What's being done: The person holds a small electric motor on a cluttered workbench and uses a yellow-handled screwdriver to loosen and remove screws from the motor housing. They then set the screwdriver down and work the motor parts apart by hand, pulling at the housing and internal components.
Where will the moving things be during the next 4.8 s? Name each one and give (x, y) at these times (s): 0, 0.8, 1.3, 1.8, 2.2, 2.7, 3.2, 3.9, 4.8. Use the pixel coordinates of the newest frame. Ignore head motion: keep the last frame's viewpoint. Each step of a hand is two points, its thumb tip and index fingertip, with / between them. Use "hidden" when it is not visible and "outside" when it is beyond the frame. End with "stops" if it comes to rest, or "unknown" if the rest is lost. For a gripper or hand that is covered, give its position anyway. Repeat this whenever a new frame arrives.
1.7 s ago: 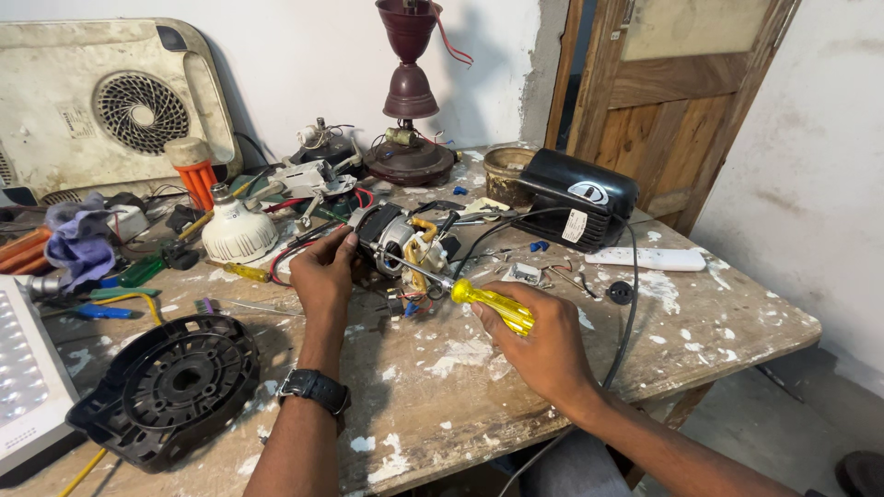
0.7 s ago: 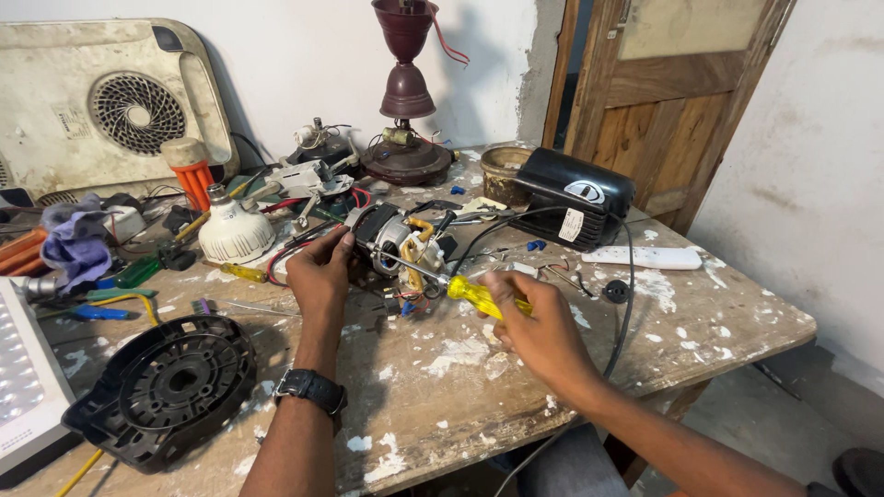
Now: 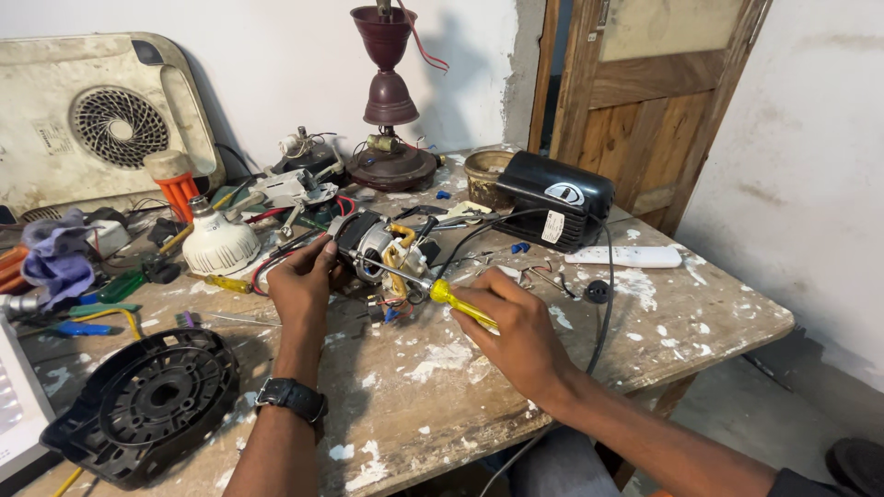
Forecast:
right hand: (460, 321)/(454, 297) (447, 316)/(446, 288) (447, 314)/(459, 278) (464, 295)/(456, 294) (450, 319)/(442, 306) (442, 319)/(441, 288) (445, 303)/(440, 313) (459, 300)/(458, 286) (471, 280)/(466, 315)

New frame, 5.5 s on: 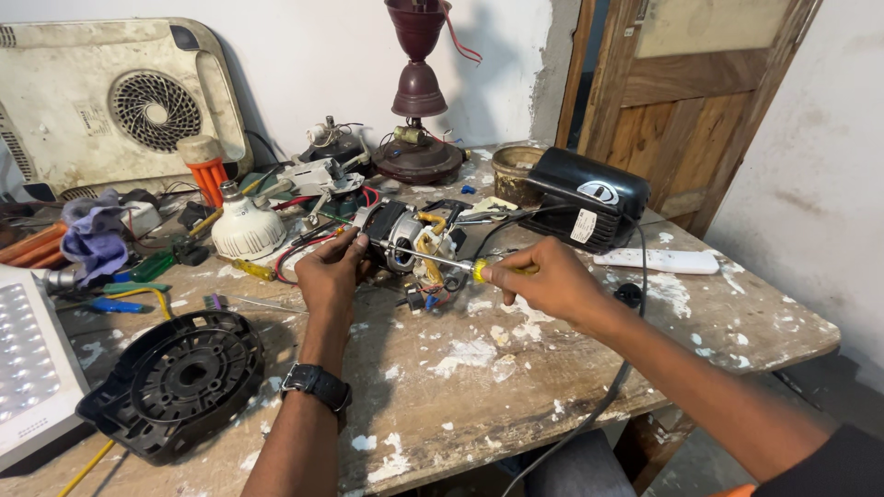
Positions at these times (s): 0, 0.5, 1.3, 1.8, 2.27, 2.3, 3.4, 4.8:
right hand: (487, 276)/(488, 282) (497, 278)/(491, 268) (489, 287)/(487, 256) (502, 295)/(493, 275) (496, 270)/(493, 299) (494, 273)/(495, 299) (490, 301)/(497, 255) (512, 283)/(513, 266)

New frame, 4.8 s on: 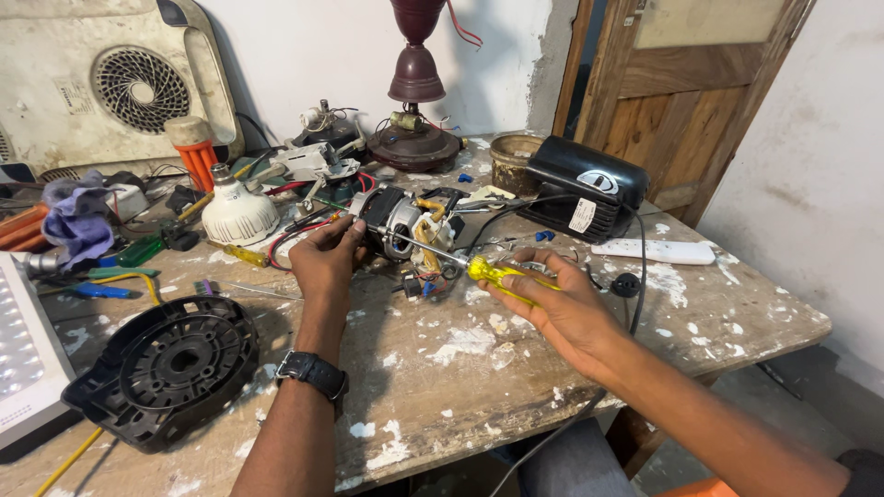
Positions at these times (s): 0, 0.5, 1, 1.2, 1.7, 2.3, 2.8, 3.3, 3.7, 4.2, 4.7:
right hand: (509, 272)/(510, 256) (496, 280)/(486, 283) (507, 298)/(488, 269) (515, 290)/(485, 263) (487, 278)/(486, 248) (491, 261)/(490, 283) (499, 276)/(501, 252) (487, 269)/(477, 247) (499, 250)/(517, 224) (495, 249)/(491, 276) (498, 281)/(471, 268)

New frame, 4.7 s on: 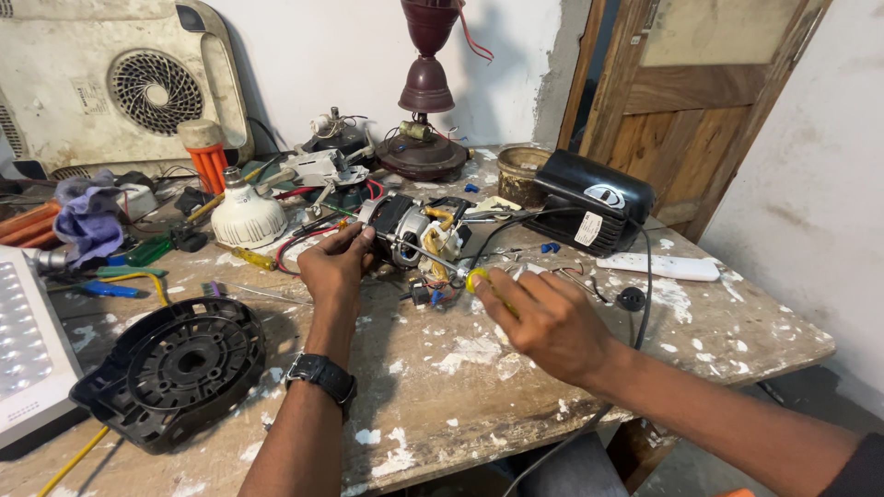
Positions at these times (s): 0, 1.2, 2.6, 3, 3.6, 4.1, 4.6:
yellow-handled screwdriver: (478, 280) (480, 273) (495, 255) (492, 252) (491, 261) (487, 258) (488, 268)
right hand: (502, 291)/(476, 277) (488, 276)/(492, 283) (518, 242)/(510, 238) (509, 244)/(505, 237) (500, 276)/(497, 251) (507, 283)/(498, 257) (500, 289)/(503, 257)

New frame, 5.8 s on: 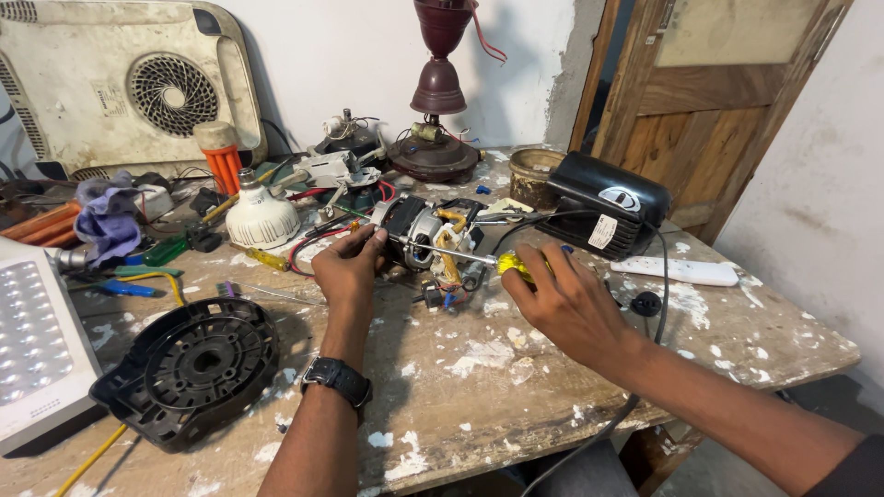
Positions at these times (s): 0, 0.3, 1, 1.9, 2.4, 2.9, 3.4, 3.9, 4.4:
yellow-handled screwdriver: (508, 264) (504, 260) (429, 256) (410, 264) (410, 271) (421, 263) (410, 268) (361, 327) (361, 327)
left hand: (383, 227)/(375, 221) (383, 228)/(375, 222) (381, 234)/(373, 229) (378, 241)/(370, 234) (381, 241)/(374, 236) (381, 240)/(373, 235) (239, 235)/(294, 215) (275, 242)/(283, 261) (321, 275)/(295, 273)
right hand: (536, 283)/(520, 270) (532, 280)/(508, 258) (430, 274)/(422, 245) (412, 258)/(426, 259) (438, 260)/(427, 256) (425, 279)/(422, 250) (390, 289)/(391, 261) (410, 250)/(409, 241) (419, 258)/(425, 245)

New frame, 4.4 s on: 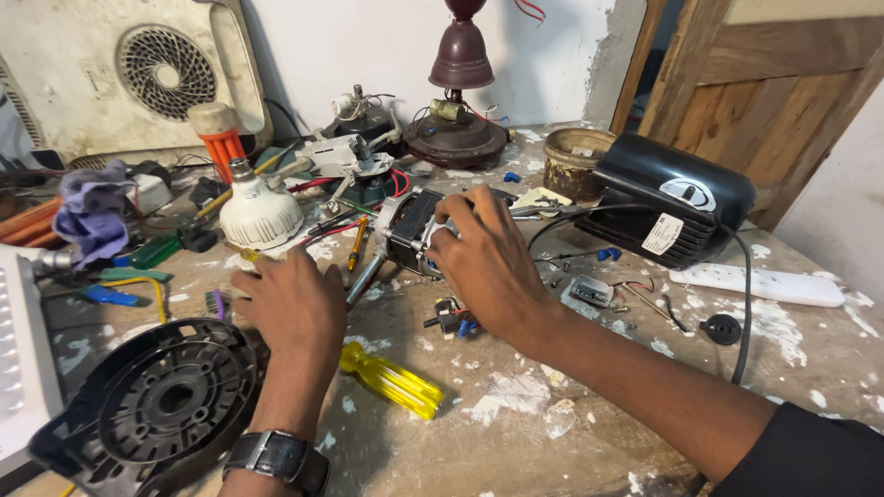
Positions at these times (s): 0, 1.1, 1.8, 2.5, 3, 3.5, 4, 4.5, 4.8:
left hand: (331, 274)/(302, 272) (400, 242)/(394, 222) (392, 248)/(384, 225) (387, 248)/(379, 225) (385, 247)/(374, 226) (359, 237)/(354, 227) (357, 243)/(350, 234) stops
right hand: (437, 260)/(443, 244) (441, 263)/(442, 248) (429, 266)/(437, 250) (437, 268)/(439, 259) (433, 270)/(432, 256) (429, 271)/(427, 258) (428, 277)/(427, 263) (423, 273)/(425, 252) (421, 271)/(423, 247)

